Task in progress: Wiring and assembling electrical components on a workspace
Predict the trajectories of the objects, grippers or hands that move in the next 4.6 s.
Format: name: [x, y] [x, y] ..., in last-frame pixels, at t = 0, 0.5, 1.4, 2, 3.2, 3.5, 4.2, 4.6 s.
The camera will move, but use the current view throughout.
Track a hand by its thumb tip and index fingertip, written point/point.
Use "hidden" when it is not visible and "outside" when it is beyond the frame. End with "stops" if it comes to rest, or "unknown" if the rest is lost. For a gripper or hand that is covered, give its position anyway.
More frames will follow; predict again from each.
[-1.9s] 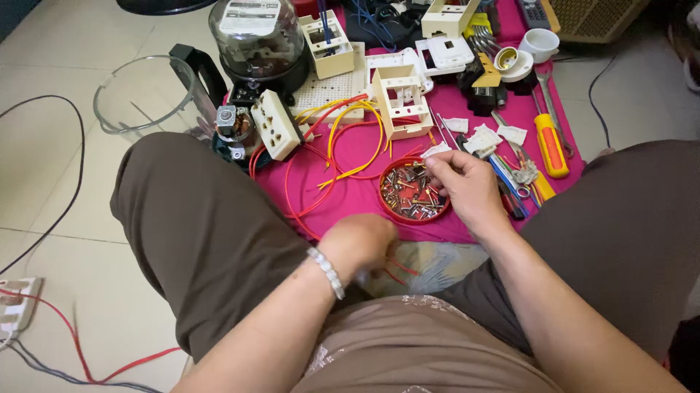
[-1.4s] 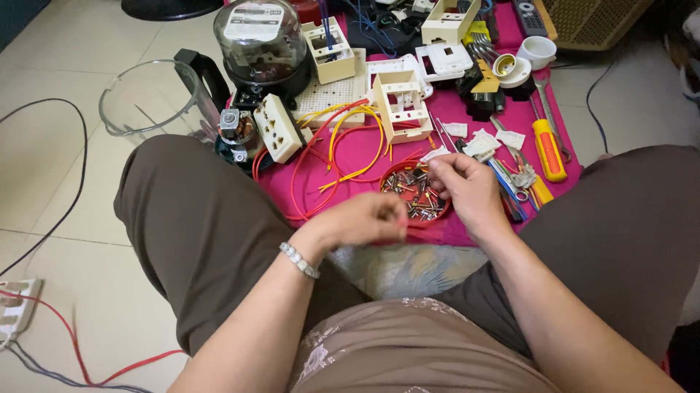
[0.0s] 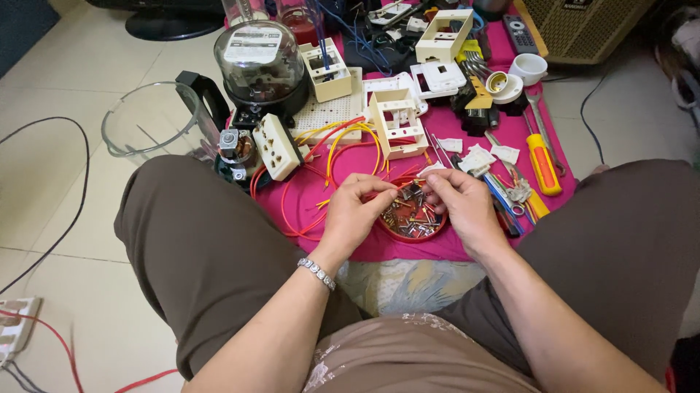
small brass terminal: [421, 182] [421, 182] [421, 183] [415, 186] [411, 193] stops
right hand: [432, 179]/[425, 177] [431, 180]/[424, 180] [430, 178]/[425, 183] [423, 186]/[419, 185] [419, 190]/[414, 188] [423, 188]/[419, 177] [424, 190]/[422, 183] [424, 191]/[422, 183]

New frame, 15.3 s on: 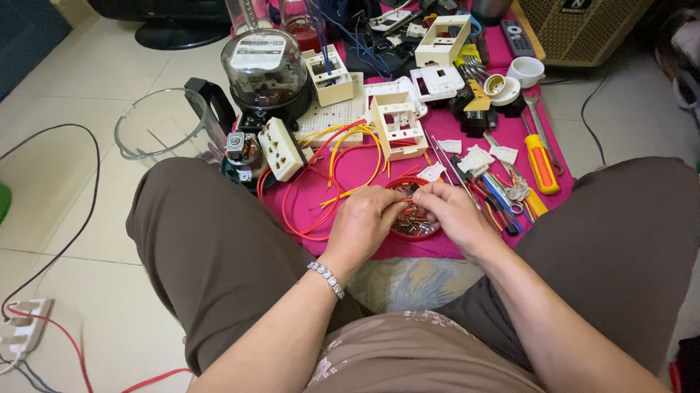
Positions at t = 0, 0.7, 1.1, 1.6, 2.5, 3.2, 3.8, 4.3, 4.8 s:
red wire: [406, 201] [404, 197] [405, 197] [405, 195] [399, 192] [402, 196] [392, 207] [386, 188] [388, 190]
left hand: [402, 207]/[404, 202] [398, 204]/[401, 197] [401, 205]/[402, 200] [400, 202]/[401, 197] [393, 201]/[396, 197] [396, 204]/[399, 200] [384, 188]/[387, 182] [395, 195]/[395, 189] [397, 198]/[399, 194]
right hand: [416, 196]/[413, 203] [414, 193]/[411, 194] [414, 194]/[410, 199] [415, 190]/[412, 203] [407, 193]/[405, 187] [415, 194]/[411, 198] [408, 198]/[401, 196] [404, 191]/[402, 186] [406, 193]/[403, 189]

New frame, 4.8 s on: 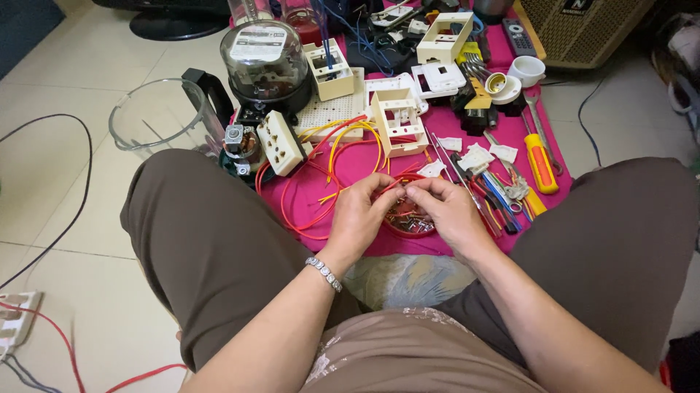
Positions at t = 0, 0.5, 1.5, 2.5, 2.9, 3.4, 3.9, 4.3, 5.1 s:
red wire: [389, 187] [393, 186] [400, 178] [400, 182] [399, 184] [396, 185] [380, 229] [373, 236] [373, 225]
small brass terminal: [404, 187] [407, 186] [415, 180] [410, 182] [409, 184] [406, 185] [403, 188] [398, 186] [389, 177]
left hand: [400, 195]/[401, 191] [402, 196]/[402, 189] [390, 187]/[395, 181] [392, 192]/[397, 186] [395, 195]/[400, 188] [391, 192]/[397, 186] [393, 197]/[397, 189] [389, 186]/[394, 190] [385, 183]/[385, 185]
right hand: [408, 190]/[405, 186] [411, 189]/[406, 186] [425, 180]/[420, 176] [419, 180]/[416, 175] [419, 181]/[415, 175] [414, 186]/[410, 180] [412, 187]/[407, 182] [406, 191]/[401, 183] [469, 196]/[479, 182]

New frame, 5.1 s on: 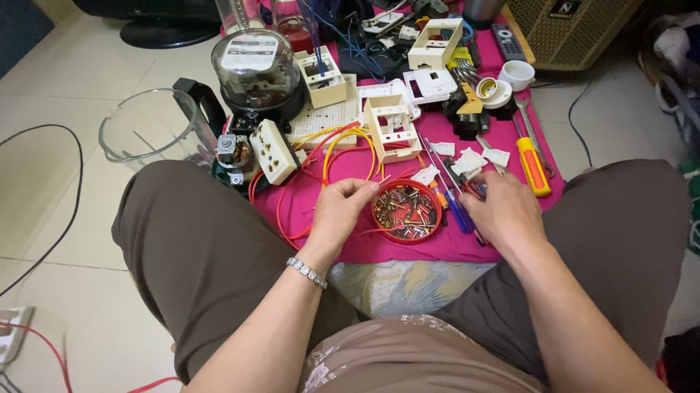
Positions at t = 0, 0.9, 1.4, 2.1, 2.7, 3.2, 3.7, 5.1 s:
red wire: [366, 231] [366, 230] [357, 244] [354, 244] [354, 241] [359, 202] stops
small brass terminal: [382, 183] [381, 183] [342, 161] stops
long thin screwdriver with dark handle: [453, 182] [466, 179] [420, 214] [411, 206] [415, 206] [422, 210] [426, 210] [426, 201]
left hand: [377, 189]/[378, 191] [375, 188]/[377, 190] [337, 161]/[340, 162] stops
right hand: [462, 199]/[471, 185] [475, 192]/[479, 187] [441, 238]/[435, 220] [436, 227]/[430, 211] [438, 226]/[429, 212] [437, 237]/[444, 216] [454, 214]/[445, 227] [446, 226]/[451, 208]

